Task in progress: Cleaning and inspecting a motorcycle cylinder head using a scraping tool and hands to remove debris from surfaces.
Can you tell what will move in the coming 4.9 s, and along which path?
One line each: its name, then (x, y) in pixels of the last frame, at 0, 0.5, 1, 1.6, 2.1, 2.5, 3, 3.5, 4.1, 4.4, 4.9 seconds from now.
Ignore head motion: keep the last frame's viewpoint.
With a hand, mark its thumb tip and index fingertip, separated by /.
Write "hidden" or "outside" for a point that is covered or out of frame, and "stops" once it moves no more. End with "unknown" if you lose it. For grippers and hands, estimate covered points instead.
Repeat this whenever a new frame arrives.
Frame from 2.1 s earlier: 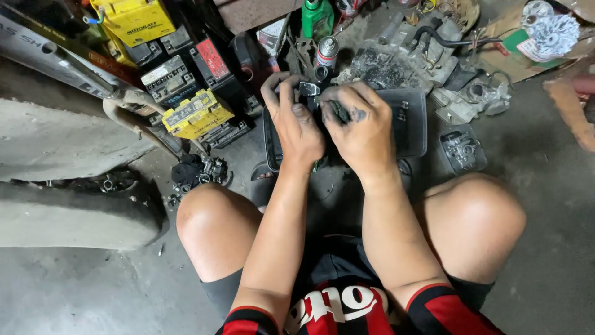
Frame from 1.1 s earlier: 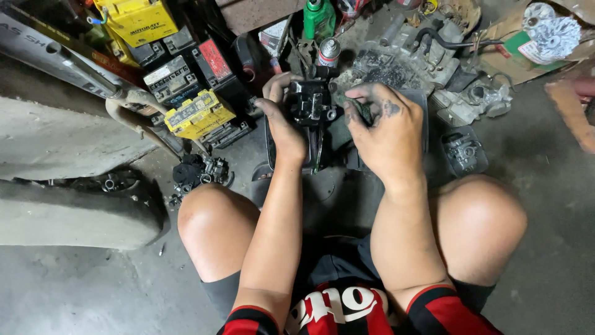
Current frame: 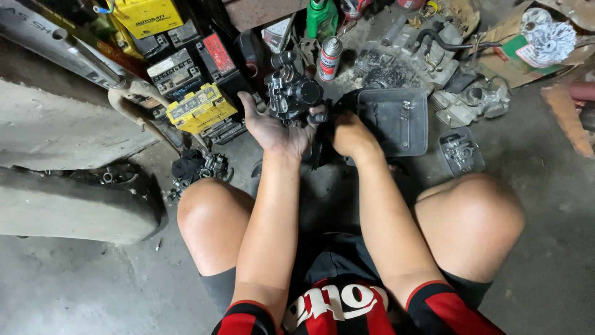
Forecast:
black metal brake caliper: (295, 91) (298, 94) (310, 94) (317, 96) (337, 80) (356, 82) (353, 74) (341, 78) (314, 94) (313, 96) (297, 105)
dark green rag: (342, 112) hidden hidden hidden (339, 140) stops
left hand: (239, 86)/(288, 72) (241, 85)/(290, 71) (243, 91)/(298, 70) (260, 91)/(312, 72) (290, 81)/(270, 72) (312, 93)/(288, 60) (299, 75)/(306, 67) (281, 71)/(329, 97) (275, 78)/(317, 67) (262, 82)/(308, 77) (236, 84)/(280, 85)
right hand: (335, 130)/(334, 125) (360, 86)/(362, 106) (330, 107)/(340, 83) (322, 116)/(337, 87) (371, 90)/(364, 88) (394, 87)/(370, 86) (385, 85)/(369, 81) (337, 99)/(363, 62) (332, 107)/(346, 74) (334, 112)/(354, 52) (352, 106)/(358, 89)

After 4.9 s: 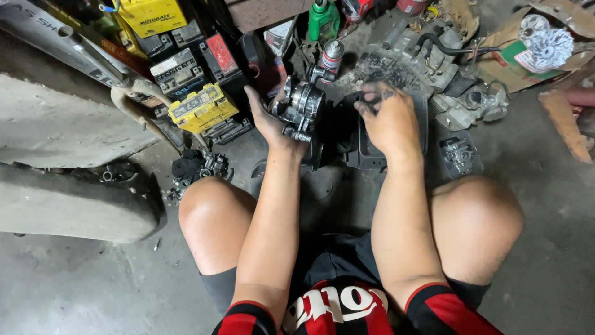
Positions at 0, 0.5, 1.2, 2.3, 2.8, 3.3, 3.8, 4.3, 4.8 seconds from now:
black metal brake caliper: (302, 105) (309, 112) (334, 135) (336, 139) (335, 140) (331, 130) (325, 137) stops
dark green rag: (342, 135) (343, 127) (343, 96) (355, 115) (350, 120) (382, 101) (366, 114) (353, 118) (353, 118)
left hand: (243, 83)/(287, 85) (245, 87)/(298, 87) (312, 77)/(325, 97) (316, 93)/(333, 127) (307, 92)/(328, 121) (300, 91)/(326, 120) (284, 96)/(334, 102) (275, 90)/(329, 100) (277, 90)/(332, 102)
right hand: (357, 109)/(362, 92) (347, 121)/(346, 124) (349, 110)/(345, 102) (348, 123)/(345, 111) (339, 134)/(333, 112) (372, 101)/(371, 85) (351, 125)/(349, 122) (331, 170)/(339, 123) (332, 171)/(341, 125)

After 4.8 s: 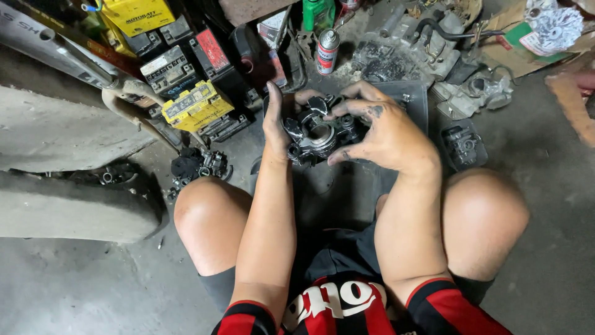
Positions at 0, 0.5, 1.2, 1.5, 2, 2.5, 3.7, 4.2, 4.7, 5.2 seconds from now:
black metal brake caliper: (316, 131) (316, 127) (296, 110) (298, 109) (300, 110) (302, 112) (312, 96) (324, 92) (322, 91) (317, 93)
dark green rag: (342, 114) (338, 110) (364, 103) (352, 121) (339, 127) (337, 130) hidden hidden hidden hidden
left hand: (267, 83)/(326, 93) (263, 81)/(319, 93) (238, 89)/(271, 94) (232, 96)/(277, 93) (241, 89)/(274, 97) (241, 91)/(283, 94) (273, 80)/(309, 65) (284, 82)/(314, 58) (300, 65)/(307, 63) (290, 64)/(305, 68)
right hand: (327, 166)/(334, 118) (323, 155)/(332, 115) (356, 93)/(349, 88) (351, 116)/(344, 108) (338, 123)/(342, 127) (328, 122)/(343, 120) (336, 92)/(329, 109) (344, 96)/(336, 87) (343, 95)/(337, 96) (342, 92)/(338, 84)

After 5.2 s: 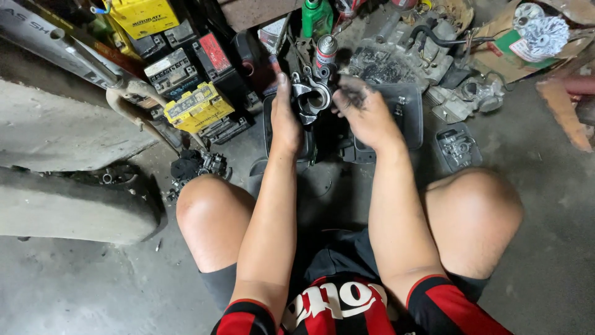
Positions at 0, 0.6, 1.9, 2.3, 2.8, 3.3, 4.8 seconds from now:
black metal brake caliper: (314, 95) (320, 95) (352, 97) (352, 103) (346, 109) (347, 102) (343, 103)
left hand: (288, 66)/(303, 71) (295, 74)/(307, 74) (329, 76)/(338, 77) (326, 75)/(336, 78) (310, 77)/(336, 81) stops
right hand: (338, 95)/(335, 87) (346, 89)/(347, 73) (386, 88)/(377, 89) (380, 93)/(375, 97) (370, 106)/(375, 106) (394, 102)/(392, 90) (395, 117)/(396, 124)

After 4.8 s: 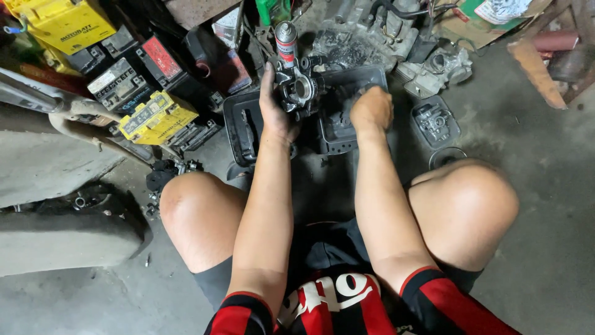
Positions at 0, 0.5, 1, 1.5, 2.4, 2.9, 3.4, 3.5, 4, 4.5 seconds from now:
black metal brake caliper: (298, 91) (300, 84) (330, 91) (353, 96) (356, 104) (354, 109) stops
small silver metal clip: (364, 91) (372, 60) (385, 53) (376, 56) (358, 60) (346, 65) (310, 75) (300, 76) (274, 74) (266, 70)
left hand: (267, 70)/(294, 64) (273, 63)/(296, 59) (339, 76)/(318, 93) (366, 102)/(334, 100) (364, 112)/(334, 100) (307, 79)/(309, 74) (298, 90)/(297, 93) (290, 87)/(289, 90) (273, 78)/(271, 82) (264, 78)/(262, 80)
right hand: (365, 95)/(368, 102) (365, 65)/(365, 49) (385, 56)/(386, 46) (378, 61)/(387, 49) (361, 69)/(374, 55) (349, 73)/(352, 63) (319, 78)/(317, 69) (317, 76)/(312, 68) (302, 74)/(307, 66) (315, 58)/(318, 50)

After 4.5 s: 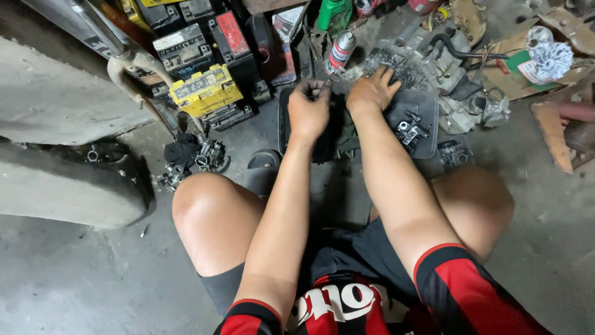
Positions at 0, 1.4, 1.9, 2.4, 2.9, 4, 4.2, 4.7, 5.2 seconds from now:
dark green rag: (342, 128) (341, 120) (344, 123) (346, 120) (350, 115) (357, 108) stops
small silver metal clip: (331, 79) (329, 85) (332, 86) (336, 89) stops
left hand: (329, 85)/(324, 86) (326, 85)/(325, 87) (328, 89)/(327, 91) (332, 96)/(328, 98) (334, 100)/(329, 101) (334, 101)/(325, 99) (333, 100)/(328, 100) stops
right hand: (371, 80)/(372, 74) (347, 103)/(350, 102) (356, 125)/(357, 106) (354, 130)/(346, 107) (354, 135)/(348, 112) (361, 132)/(355, 127) (360, 130)/(356, 127) (357, 131)/(350, 130) (357, 135)/(352, 136)

